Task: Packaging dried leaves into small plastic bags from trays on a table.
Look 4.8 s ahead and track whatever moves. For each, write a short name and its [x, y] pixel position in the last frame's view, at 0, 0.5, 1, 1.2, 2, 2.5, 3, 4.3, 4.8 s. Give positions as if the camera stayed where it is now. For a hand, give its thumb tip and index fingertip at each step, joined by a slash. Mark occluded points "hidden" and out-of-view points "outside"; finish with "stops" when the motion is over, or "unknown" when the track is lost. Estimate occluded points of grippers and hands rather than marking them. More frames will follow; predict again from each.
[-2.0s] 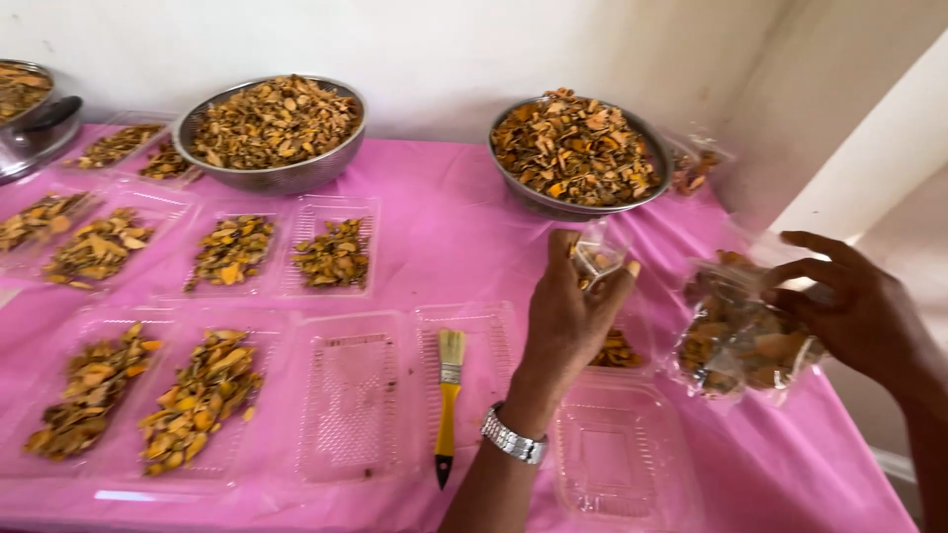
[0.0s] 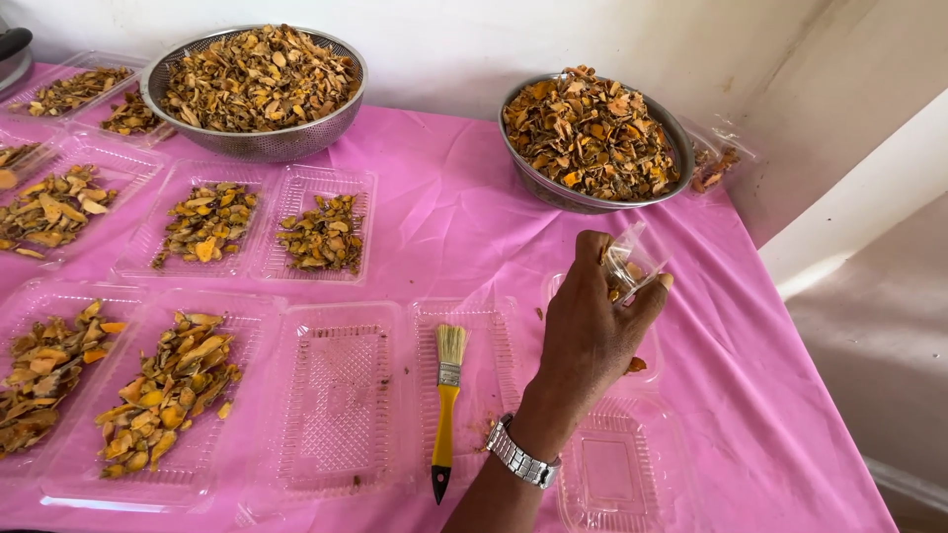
small open clear plastic bag: [628, 266] [628, 267] [617, 260] [613, 259] stops
small packets of dried leaves: [714, 161] [714, 161] [714, 161] [714, 161] [746, 193] [820, 479] [831, 466] [819, 453] [825, 466]
left hand: [683, 284]/[629, 252] [676, 282]/[624, 254] [666, 271]/[613, 238] [662, 270]/[607, 237] [646, 267]/[601, 241] [651, 276]/[600, 238] stops

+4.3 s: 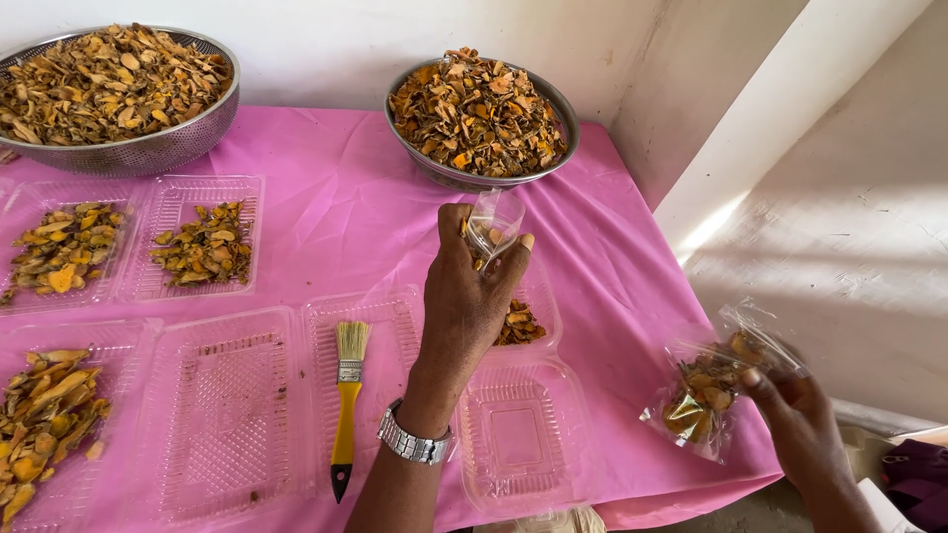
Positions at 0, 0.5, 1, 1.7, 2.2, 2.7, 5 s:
small open clear plastic bag: [492, 232] [493, 231] [492, 233] [531, 249] [482, 221] [478, 215] [499, 227]
left hand: [530, 242]/[488, 217] [530, 242]/[488, 216] [531, 242]/[489, 218] [572, 271]/[535, 233] [528, 226]/[480, 194] [515, 222]/[472, 195] [536, 237]/[495, 219]
right hand: [747, 378]/[749, 352] [699, 423]/[734, 359] [673, 417]/[719, 355] [805, 432]/[849, 385] [548, 310]/[538, 284] [528, 319]/[529, 298] unknown

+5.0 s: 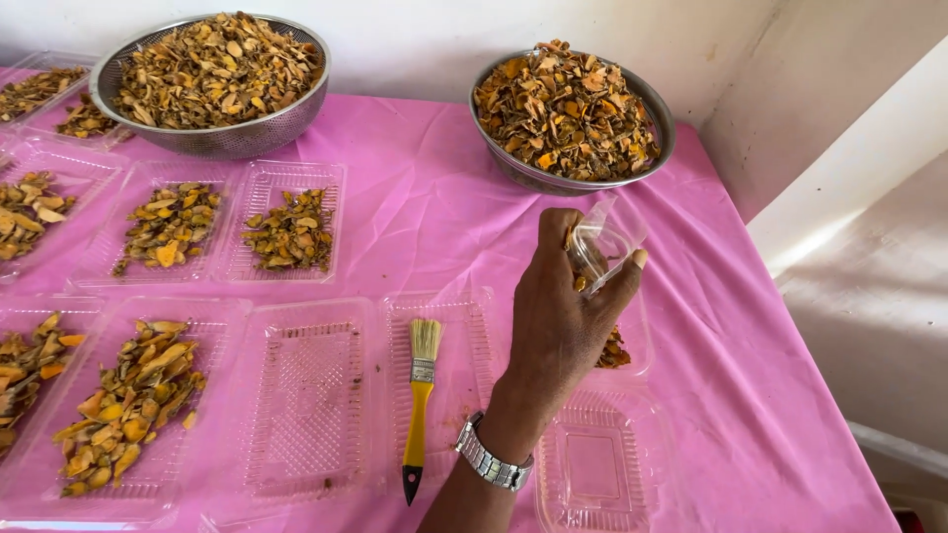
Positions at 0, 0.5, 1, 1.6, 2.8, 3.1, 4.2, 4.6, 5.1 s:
small open clear plastic bag: [601, 246] [603, 250] [593, 245] [581, 243] [587, 257] [600, 266] [610, 260] stops
pinch of dried leaves: hidden hidden hidden hidden [675, 207] [640, 229] [629, 232] stops
left hand: [644, 261]/[597, 236] [643, 261]/[595, 238] [643, 255]/[579, 210] [632, 255]/[574, 220] [634, 272]/[590, 235] [632, 283]/[597, 245] [647, 288]/[608, 259] [658, 287]/[615, 260] [656, 284]/[612, 257]

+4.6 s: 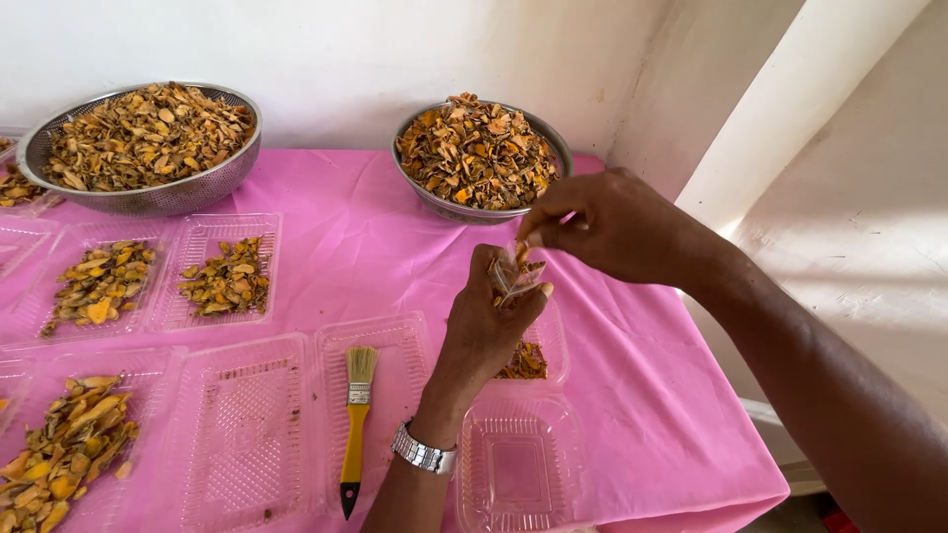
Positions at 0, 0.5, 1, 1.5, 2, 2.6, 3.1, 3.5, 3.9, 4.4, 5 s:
small open clear plastic bag: [515, 274] [514, 276] [515, 280] [515, 284] [493, 266] [481, 258] [485, 258] [439, 247] [417, 246] [434, 250] [503, 272]
left hand: [550, 294]/[517, 276] [551, 292]/[515, 273] [543, 306]/[528, 278] [543, 304]/[516, 270] [531, 275]/[496, 257] [520, 262]/[477, 249] [521, 264]/[480, 251] [481, 243]/[443, 239] [459, 232]/[418, 235] [476, 241]/[438, 236] [537, 278]/[500, 261]
right hand: [523, 242]/[519, 237] [536, 251]/[536, 249] [499, 284]/[510, 273] [500, 242]/[515, 242] [552, 269]/[554, 258] [478, 356]/[471, 331] [507, 346]/[502, 332] [485, 315]/[484, 308] [449, 322]/[449, 308] [493, 229]/[492, 220] [514, 226]/[512, 229]

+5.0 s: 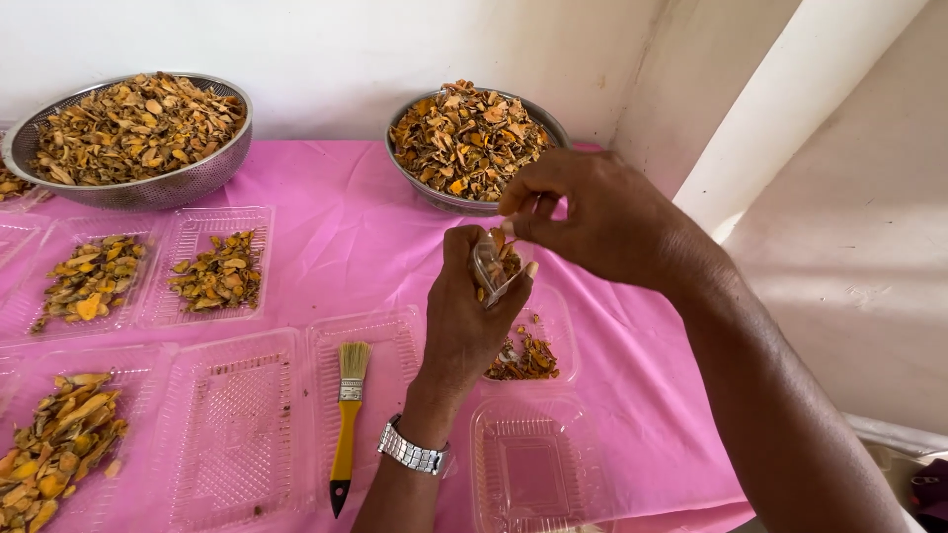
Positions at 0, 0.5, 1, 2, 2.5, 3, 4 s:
small open clear plastic bag: [498, 265] [497, 271] [507, 274] [503, 274] [470, 253] [494, 266] [486, 266]
left hand: [533, 271]/[494, 253] [528, 279]/[494, 254] [547, 285]/[523, 265] [550, 294]/[523, 268] [510, 258]/[473, 234] [523, 281]/[483, 257] [518, 273]/[478, 258]
right hand: [508, 218]/[505, 220] [513, 252]/[511, 258] [533, 255]/[506, 268] [509, 313]/[499, 308] [554, 357]/[538, 315] [527, 378]/[505, 345] [484, 372]/[482, 345]

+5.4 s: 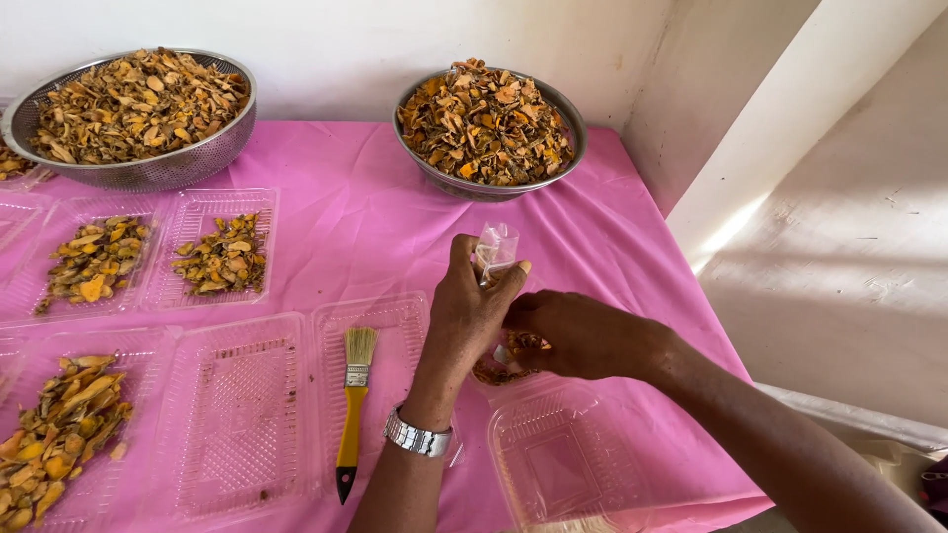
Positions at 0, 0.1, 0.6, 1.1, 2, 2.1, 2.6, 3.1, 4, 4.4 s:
small open clear plastic bag: [495, 255] [497, 256] [503, 259] [507, 256] [514, 257] [519, 257] [523, 265] [523, 274] [526, 271] [534, 270]
pinch of dried leaves: hidden hidden hidden hidden [571, 233] [561, 222] [531, 238] [525, 252] [533, 245] [543, 253]
left hand: [527, 266]/[485, 245] [529, 269]/[488, 247] [535, 272]/[502, 255] [538, 272]/[505, 254] [542, 272]/[510, 245] [547, 276]/[513, 247] [558, 280]/[523, 256] [560, 285]/[524, 261] [560, 293]/[529, 274] [570, 290]/[536, 267]
right hand: [522, 365]/[511, 345] [531, 359]/[512, 339] [545, 370]/[542, 357] [540, 360]/[536, 353] [561, 232]/[552, 218] [549, 223]/[541, 209] [525, 235]/[532, 238] [533, 241]/[545, 259] [539, 246]/[537, 252] [545, 244]/[516, 241]

